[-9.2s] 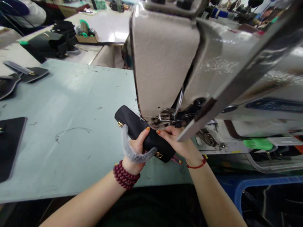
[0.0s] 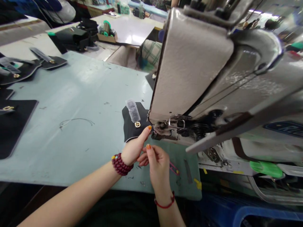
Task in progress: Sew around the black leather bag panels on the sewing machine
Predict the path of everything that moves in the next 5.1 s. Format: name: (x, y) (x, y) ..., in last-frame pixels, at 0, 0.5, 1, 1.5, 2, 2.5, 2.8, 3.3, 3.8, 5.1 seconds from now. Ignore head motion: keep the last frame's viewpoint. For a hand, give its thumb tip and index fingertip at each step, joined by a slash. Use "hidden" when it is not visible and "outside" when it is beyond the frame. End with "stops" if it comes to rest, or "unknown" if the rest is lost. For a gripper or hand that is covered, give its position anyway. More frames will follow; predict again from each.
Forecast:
black leather bag panel with plastic-wrapped handle: (136, 121) (132, 127) (130, 131) (129, 129) (125, 137) (124, 141) (125, 138) (125, 136) (125, 135) (133, 130)
left hand: (148, 130)/(144, 149) (149, 130)/(148, 157) (149, 142)/(152, 142) (137, 137)/(147, 124) (141, 143)/(150, 128) (145, 144)/(151, 131) (144, 146)/(148, 130) (146, 139)/(150, 128) (147, 142)/(146, 130) (133, 145)/(136, 136)
right hand: (148, 145)/(142, 157) (152, 146)/(148, 157) (159, 142)/(154, 148) (148, 132)/(144, 146) (151, 134)/(148, 148) (152, 134)/(148, 144) (154, 136)/(150, 148) (155, 134)/(151, 147) (155, 143)/(148, 153) (156, 132)/(146, 147)

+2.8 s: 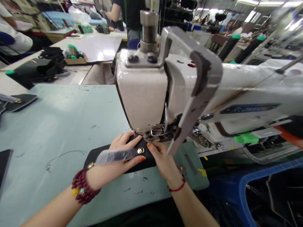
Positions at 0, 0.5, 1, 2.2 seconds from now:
black leather bag panel with plastic-wrapped handle: (122, 156) (121, 154) (121, 152) (127, 145)
left hand: (142, 157)/(142, 140) (142, 150)/(143, 137) (144, 151)/(140, 140) (131, 160)/(133, 149)
right hand: (149, 144)/(148, 157) (149, 142)/(150, 155) (152, 150)/(149, 161) (149, 139)/(145, 157)

